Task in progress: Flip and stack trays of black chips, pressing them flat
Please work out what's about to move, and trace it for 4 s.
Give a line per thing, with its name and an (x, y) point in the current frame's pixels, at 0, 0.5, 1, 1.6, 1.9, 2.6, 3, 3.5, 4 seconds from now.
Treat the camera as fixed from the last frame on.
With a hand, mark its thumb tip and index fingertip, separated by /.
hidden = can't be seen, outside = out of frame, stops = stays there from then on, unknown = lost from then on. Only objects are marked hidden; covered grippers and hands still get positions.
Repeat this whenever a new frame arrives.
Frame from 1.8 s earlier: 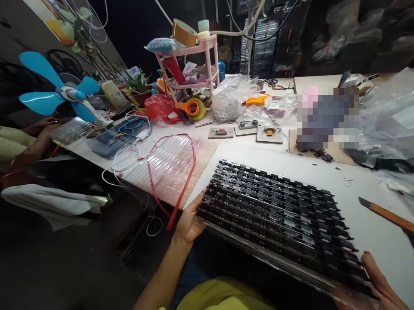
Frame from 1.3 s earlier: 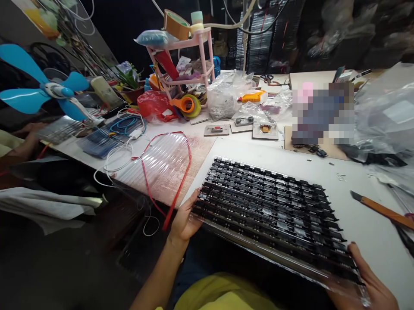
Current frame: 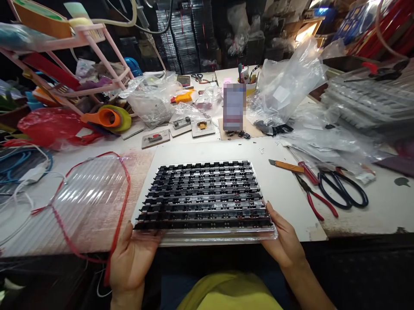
tray of black chips: (204, 197) (204, 196) (211, 196) (206, 194) (208, 197) (209, 196) (206, 192) (209, 188) (209, 187)
clear ribbed plastic tray: (204, 200) (204, 198) (212, 198) (208, 196) (210, 199) (211, 198) (208, 194) (208, 190) (209, 189)
left hand: (134, 222)/(137, 203) (132, 224)/(140, 204) (140, 223)/(144, 212) (142, 221)/(144, 207) (140, 222)/(148, 211) (144, 220)/(151, 209) (146, 219)/(152, 206) (143, 217)/(148, 200) (148, 220)/(155, 209)
right hand: (265, 200)/(255, 193) (265, 200)/(255, 191) (277, 206)/(267, 193) (272, 202)/(264, 190) (276, 203)/(266, 192) (274, 205)/(265, 193) (272, 204)/(263, 194) (276, 199)/(262, 194) (278, 202)/(263, 200)

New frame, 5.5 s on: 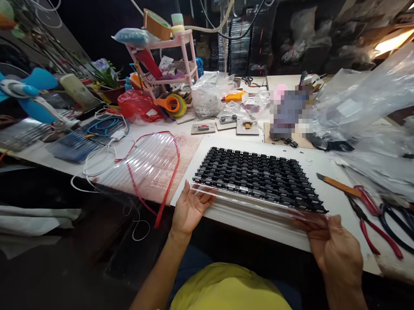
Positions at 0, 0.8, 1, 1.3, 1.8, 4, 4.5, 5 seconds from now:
left hand: (189, 182)/(200, 182) (188, 182)/(199, 175) (188, 181)/(199, 174) (188, 181)/(199, 174) (188, 181)/(200, 175) (183, 194)/(185, 184) (187, 196)/(188, 186) (195, 176)/(193, 167)
right hand: (333, 214)/(312, 210) (341, 215)/(315, 213) (345, 215)/(317, 214) (345, 215)/(318, 215) (316, 233)/(295, 235) unknown

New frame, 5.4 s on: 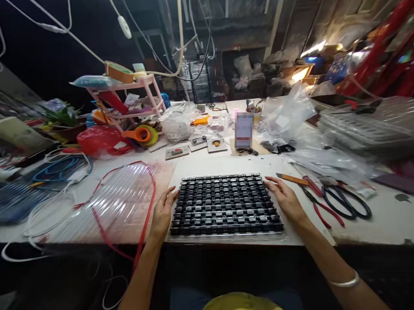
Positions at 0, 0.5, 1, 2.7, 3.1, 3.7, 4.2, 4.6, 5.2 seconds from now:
tray of black chips: (224, 205) (226, 197) (226, 195) (224, 203) stops
clear ribbed plastic tray: (110, 205) (110, 205) (110, 205) (110, 205) (107, 211) (66, 220) (196, 153) (225, 197) (226, 200)
left hand: (173, 191)/(175, 186) (167, 195)/(162, 181) (169, 193)/(163, 179) (127, 231)/(122, 224) (89, 250)/(84, 259) (135, 239)/(131, 242) (168, 207)/(161, 195) (152, 207)/(156, 199) (180, 193)/(181, 184)
right hand: (269, 181)/(265, 177) (288, 179)/(278, 175) (290, 180)/(280, 174) unknown

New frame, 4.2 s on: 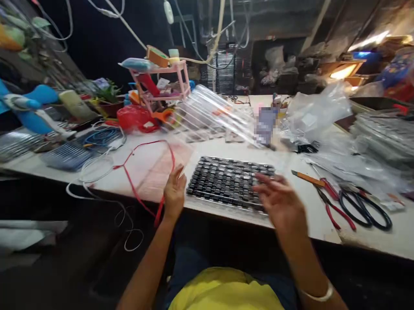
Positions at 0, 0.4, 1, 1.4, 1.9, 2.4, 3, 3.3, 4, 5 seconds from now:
clear ribbed plastic tray: (217, 138) (237, 181) (236, 186) (233, 186) (233, 184) (227, 183) (236, 181) (236, 182) (229, 183) (233, 183)
left hand: (188, 177)/(183, 167) (173, 176)/(176, 172) (197, 170)/(198, 164) (203, 172)/(200, 163) (230, 183)/(226, 164) (226, 180)/(224, 163) (227, 179)/(227, 166) (228, 179)/(228, 166) (201, 178)/(203, 168) (225, 184)/(225, 169)
right hand: (270, 186)/(274, 181) (278, 188)/(278, 179) (287, 181)/(285, 176) (273, 178)/(267, 170) (246, 190)/(243, 171) (263, 187)/(260, 176) (293, 200)/(284, 186) (299, 217)/(290, 206) (301, 212)/(296, 204) (273, 197)/(269, 185)

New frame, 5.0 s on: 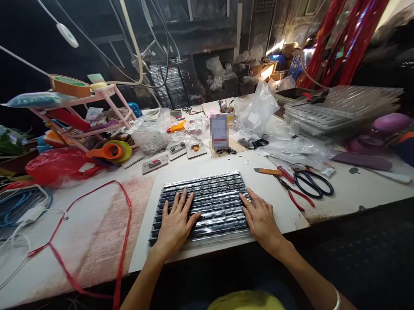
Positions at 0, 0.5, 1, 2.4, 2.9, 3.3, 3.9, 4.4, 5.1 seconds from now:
clear ribbed plastic tray: (204, 208) (213, 197) (205, 200) (194, 193) stops
red-handled screwdriver: (286, 175) (286, 175) (286, 175) (286, 175) (286, 175) (280, 169) (292, 150) (289, 152) hidden
small white paper label: hidden hidden hidden hidden hidden hidden hidden (261, 150) (283, 165)
right hand: (244, 208)/(238, 195) (227, 230)/(229, 196) (229, 230)/(228, 201) (269, 161)/(271, 158) (282, 154)/(271, 155) (278, 170)/(284, 173) (290, 152)/(294, 150) (287, 155)/(289, 156) (280, 169)/(282, 170)

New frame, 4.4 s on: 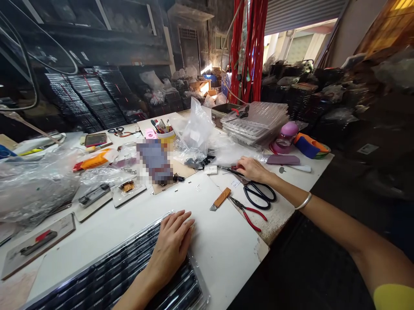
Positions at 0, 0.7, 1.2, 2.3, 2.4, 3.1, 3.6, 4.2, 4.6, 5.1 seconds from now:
large black scissors: (255, 189) (255, 189) (255, 189) (255, 189) (255, 189) (255, 189) (255, 189) (255, 189) (268, 193) (281, 207)
small white paper label: (212, 170) (235, 180) (216, 225) hidden hidden (210, 171) (209, 169) (199, 209) (191, 219) (207, 206)
left hand: (190, 230)/(196, 224) (191, 229)/(197, 224) (208, 249)/(213, 230) (212, 257)/(214, 230) (211, 256)/(214, 231) (210, 257)/(212, 234) (210, 255)/(212, 235) (198, 229)/(205, 225) (194, 222)/(194, 223) (216, 209)/(208, 211)
right hand: (236, 170)/(238, 170) (233, 186)/(236, 186) (231, 222)/(219, 225) (234, 227)/(229, 218) (239, 217)/(235, 209) (216, 180)/(213, 174) (210, 175)/(209, 170) (208, 216)/(201, 216) (247, 201)/(241, 195) (283, 218)/(274, 198)

